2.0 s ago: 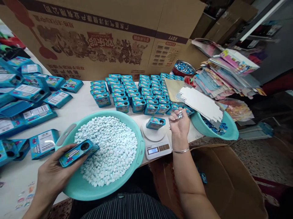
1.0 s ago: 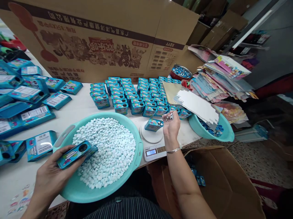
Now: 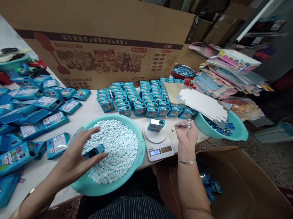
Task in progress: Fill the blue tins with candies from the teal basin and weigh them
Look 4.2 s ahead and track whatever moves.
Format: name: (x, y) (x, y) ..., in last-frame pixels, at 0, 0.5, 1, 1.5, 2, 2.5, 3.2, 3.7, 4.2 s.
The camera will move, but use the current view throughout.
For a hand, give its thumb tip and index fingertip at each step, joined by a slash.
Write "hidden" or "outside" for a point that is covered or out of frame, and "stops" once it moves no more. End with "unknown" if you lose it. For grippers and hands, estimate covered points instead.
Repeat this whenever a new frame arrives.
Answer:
blue candy tin: (156, 125) (154, 117) (106, 107) (106, 102) stops
blue candy tin: (94, 153) (94, 153) (94, 153) (94, 153) (98, 167) (97, 157) (157, 122) (157, 124) (157, 124)
handful of white candies: (188, 124) (191, 126) (175, 124) (177, 127) (166, 126) (168, 124) (180, 128) (180, 123) (176, 118)
left hand: (106, 148)/(104, 128) (150, 120)/(149, 115) (104, 110)/(105, 105) (104, 105)/(104, 96) (84, 181)/(109, 162) (85, 165)/(107, 146) (158, 126)/(159, 118) (151, 127)/(146, 105) (109, 136)/(107, 122)
right hand: (190, 117)/(189, 122) (189, 121)/(191, 124) (174, 120)/(175, 121) (177, 122)/(178, 125) (165, 120)/(166, 123) (169, 121)/(170, 120) (180, 123)/(182, 124) (181, 118)/(183, 117) (178, 111)/(180, 113)

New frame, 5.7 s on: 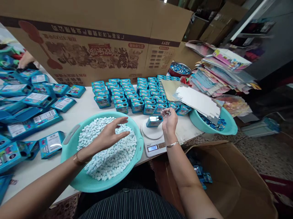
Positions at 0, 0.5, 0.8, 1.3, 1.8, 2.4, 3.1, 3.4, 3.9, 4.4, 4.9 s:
blue candy tin: (154, 121) (154, 121) (154, 121) (154, 121) (154, 121) (155, 121) (158, 120) (157, 120) (156, 120) (156, 120) (135, 112)
handful of white candies: hidden hidden hidden hidden (116, 142) (170, 113) (166, 114) (167, 111) (181, 112) (180, 112) (171, 115)
left hand: (131, 132)/(128, 118) (121, 130)/(118, 116) (98, 134)/(91, 122) (85, 139)/(80, 128) (83, 137)/(82, 130) (154, 124)/(154, 111) (159, 123)/(159, 116) (159, 124)/(158, 116) (156, 123)/(154, 113) (156, 125)/(155, 114) (134, 117)/(139, 105)
right hand: (170, 107)/(168, 112) (175, 105)/(172, 111) (103, 167)/(105, 150) (107, 137)/(107, 137) (113, 132)/(112, 133) (174, 102)/(172, 107) (172, 99)/(168, 105) (172, 99)/(168, 106) (184, 105)/(183, 106) (181, 105)/(181, 107) (172, 106)/(172, 109)

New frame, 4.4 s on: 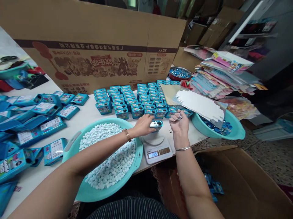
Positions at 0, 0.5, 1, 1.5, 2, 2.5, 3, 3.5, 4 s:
blue candy tin: (156, 125) (132, 119) (83, 142) (77, 145) (128, 121) (157, 129) (156, 129) (159, 127) (95, 99)
handful of white candies: (179, 116) (170, 120) (127, 135) (131, 135) (121, 147) (117, 153) (114, 155) hidden hidden
left hand: (156, 130)/(155, 119) (131, 123)/(136, 111) (79, 148)/(88, 141) (77, 148)/(81, 128) (129, 123)/(132, 112) (156, 137)/(160, 115) (160, 134)/(165, 109) (158, 135)/(163, 119) (97, 103)/(98, 94)
right hand: (180, 110)/(180, 112) (171, 111)/(170, 114) (123, 125)/(124, 129) (128, 125)/(129, 127) (120, 141)/(122, 142) (117, 146)/(119, 147) (113, 147)/(114, 149) (110, 145)/(109, 148) (115, 178)/(107, 152)

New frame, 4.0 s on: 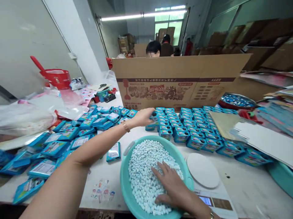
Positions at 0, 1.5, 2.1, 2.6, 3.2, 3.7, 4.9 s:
blue candy tin: (153, 118) (152, 128) stops
blue candy tin: (114, 151) (114, 151) (113, 161) (111, 156) (104, 167) (105, 170) (147, 158)
blue candy tin: hidden (101, 150) (99, 150) (96, 168) (101, 180) (103, 181) (148, 166)
left hand: (153, 121)/(155, 115) (115, 178)/(117, 157) (95, 158)/(100, 137) (101, 177)/(95, 153) (113, 179)/(82, 176) (107, 187)/(101, 161) (144, 172)/(146, 153)
right hand: (158, 207)/(150, 170) (144, 164)/(143, 157) (118, 168)/(110, 153) (115, 153)/(108, 156) (104, 163)/(108, 167) (132, 186)/(131, 182) unknown

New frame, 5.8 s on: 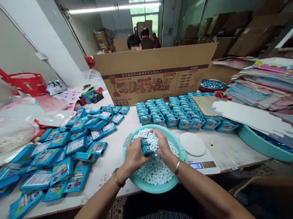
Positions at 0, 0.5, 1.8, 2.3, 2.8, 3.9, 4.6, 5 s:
blue candy tin: (147, 150) (149, 146) (144, 151) (149, 153) (146, 147) (145, 148) (144, 152) (140, 153)
left hand: (148, 154)/(144, 139) (151, 152)/(145, 138) (146, 155)/(141, 141) (146, 158)/(146, 148) (150, 150)/(142, 136) (148, 152)/(144, 136) (146, 155)/(142, 138) (145, 159)/(140, 139)
right hand: (153, 130)/(151, 132) (153, 128)/(151, 130) (156, 129)/(148, 129) (152, 133)/(152, 137) (150, 126)/(148, 131) (149, 129)/(145, 132) (157, 132)/(153, 132) (151, 148)/(148, 134)

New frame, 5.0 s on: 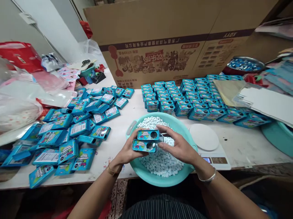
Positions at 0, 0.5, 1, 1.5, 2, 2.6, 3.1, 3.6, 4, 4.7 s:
blue candy tin: (148, 136) (172, 134) (208, 131) stops
blue candy tin: (144, 146) (142, 141) (145, 143) (142, 143) (139, 141) (137, 140) (138, 141) (139, 142) (145, 145) (148, 152)
handful of white candies: hidden hidden hidden hidden hidden (174, 141) (239, 124) (238, 122) (259, 123) (239, 123)
left hand: (150, 153)/(145, 129) (144, 147)/(142, 135) (147, 148)/(139, 135) (145, 145)/(136, 135) (141, 140)/(133, 133) (140, 141)/(131, 134) unknown
right hand: (158, 144)/(155, 126) (177, 143)/(175, 129) (214, 133)/(214, 126) (266, 142)/(259, 136) (158, 155)/(157, 150) (174, 130)/(174, 134) (258, 110)/(247, 117) (247, 113)/(242, 119) (267, 110)/(261, 120) (249, 114)/(245, 120)

